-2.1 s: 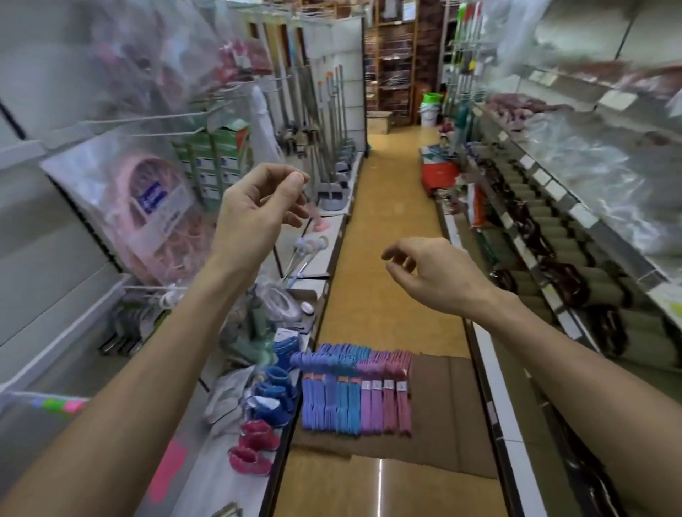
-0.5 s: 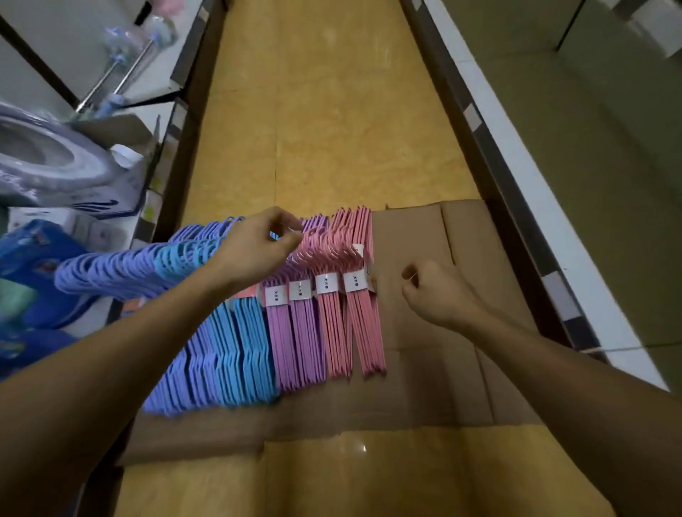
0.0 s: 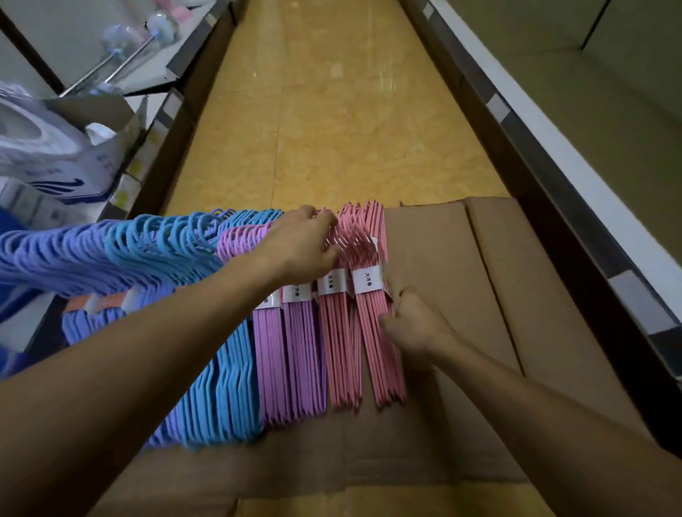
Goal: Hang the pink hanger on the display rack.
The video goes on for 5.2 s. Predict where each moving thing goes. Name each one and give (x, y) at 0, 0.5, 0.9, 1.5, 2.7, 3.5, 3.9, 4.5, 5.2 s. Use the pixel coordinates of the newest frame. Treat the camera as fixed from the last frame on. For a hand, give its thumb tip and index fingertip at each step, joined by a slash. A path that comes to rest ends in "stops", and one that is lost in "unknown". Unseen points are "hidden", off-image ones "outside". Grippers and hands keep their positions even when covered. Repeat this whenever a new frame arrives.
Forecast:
bundle of pink hangers: (355, 290) (361, 287) (360, 285) (395, 282) (427, 247) (436, 207) (422, 173) hidden hidden
left hand: (339, 247)/(331, 220) (357, 228)/(365, 213) (361, 224)/(371, 209) (393, 224)/(388, 208) (376, 223)/(363, 210) (343, 152)/(350, 162) (317, 135)/(324, 137) unknown
right hand: (382, 311)/(394, 300) (333, 337)/(395, 305) (317, 325)/(398, 302) (381, 332)/(429, 287) (456, 293)/(482, 266) (505, 267)/(502, 221) (508, 209)/(502, 167) unknown

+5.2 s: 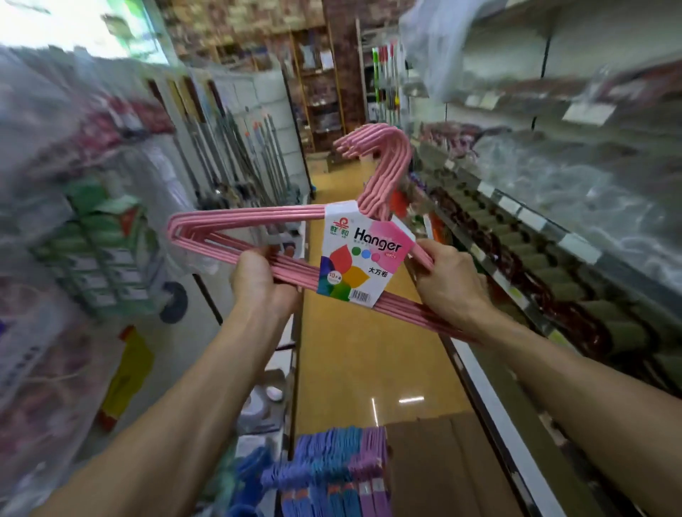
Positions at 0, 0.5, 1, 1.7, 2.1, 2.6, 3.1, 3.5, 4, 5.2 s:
bundle of pink hangers: (360, 254) (277, 158) hidden hidden hidden hidden hidden hidden hidden hidden
left hand: (277, 249)/(276, 242) (155, 166)/(157, 164) unknown
right hand: (415, 261)/(407, 258) (388, 201)/(380, 212) (234, 249)/(212, 231) unknown

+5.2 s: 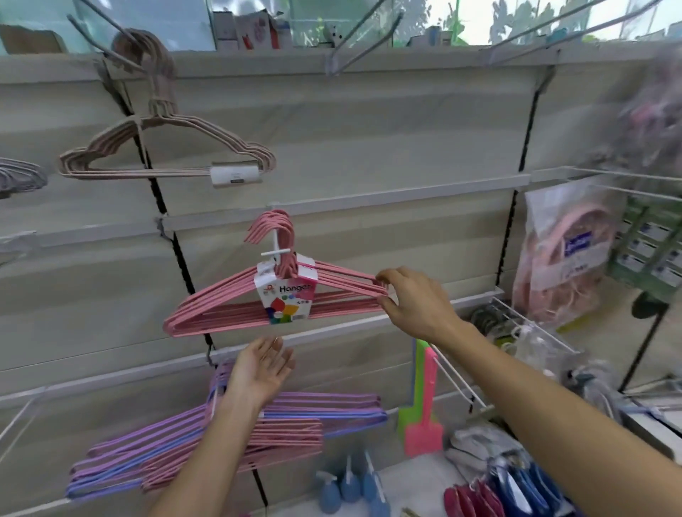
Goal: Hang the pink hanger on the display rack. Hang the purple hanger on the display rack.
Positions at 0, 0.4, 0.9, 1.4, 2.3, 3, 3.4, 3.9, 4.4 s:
bundle of pink hangers: (286, 290) (299, 299) (299, 299) hidden hidden hidden hidden hidden hidden
left hand: (271, 339)/(281, 339) (364, 341)/(375, 339) (598, 413)/(625, 429) outside outside outside outside outside outside
right hand: (379, 294)/(378, 275) (478, 319)/(471, 302) outside outside outside outside outside outside outside

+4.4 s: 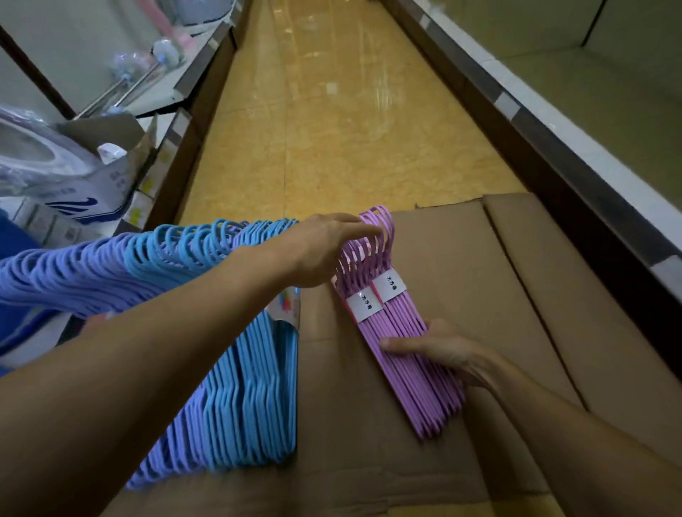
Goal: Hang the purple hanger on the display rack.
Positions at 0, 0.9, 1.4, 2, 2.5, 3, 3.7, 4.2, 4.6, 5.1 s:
bundle of purple hangers: (379, 301) (384, 299) (394, 299) (414, 238) (418, 232) (435, 90) hidden hidden hidden hidden
left hand: (329, 244)/(380, 218) (342, 237)/(390, 220) (374, 233)/(380, 202) (358, 222)/(355, 239) (334, 191)/(340, 195) (246, 10)/(275, 26) unknown
right hand: (378, 345)/(392, 337) (371, 354)/(427, 305) (404, 353)/(439, 308) (465, 309)/(468, 253) (493, 273)/(473, 234) (590, 125)/(555, 49) unknown

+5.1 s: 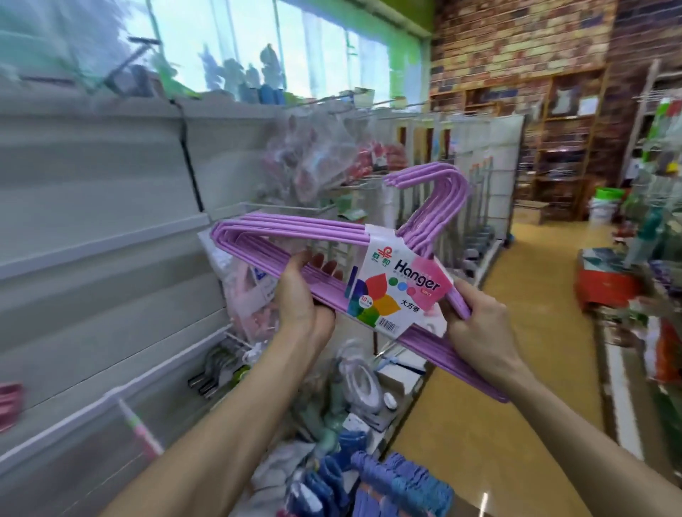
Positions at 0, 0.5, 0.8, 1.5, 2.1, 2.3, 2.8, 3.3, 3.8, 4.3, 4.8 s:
bundle of purple hangers: (394, 284) (225, 321) (63, 383) hidden hidden hidden hidden hidden hidden hidden hidden
left hand: (319, 253)/(318, 257) (124, 296)/(124, 302) outside unknown
right hand: (444, 306)/(434, 285) (296, 324)/(284, 291) (215, 363)/(182, 316) outside unknown

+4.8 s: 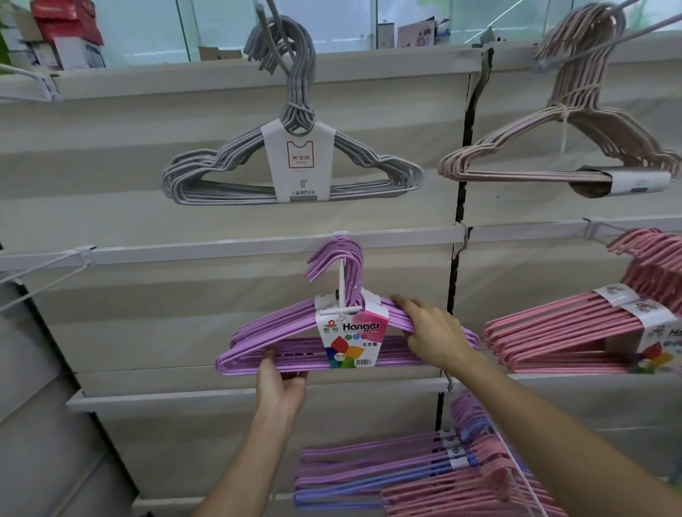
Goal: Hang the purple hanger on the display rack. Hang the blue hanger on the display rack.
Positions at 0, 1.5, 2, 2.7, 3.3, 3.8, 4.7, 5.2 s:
bundle of purple hangers: (352, 330) (538, 421) hidden hidden hidden hidden hidden hidden
left hand: (284, 342)/(283, 337) outside unknown
right hand: (414, 332)/(392, 293) outside unknown

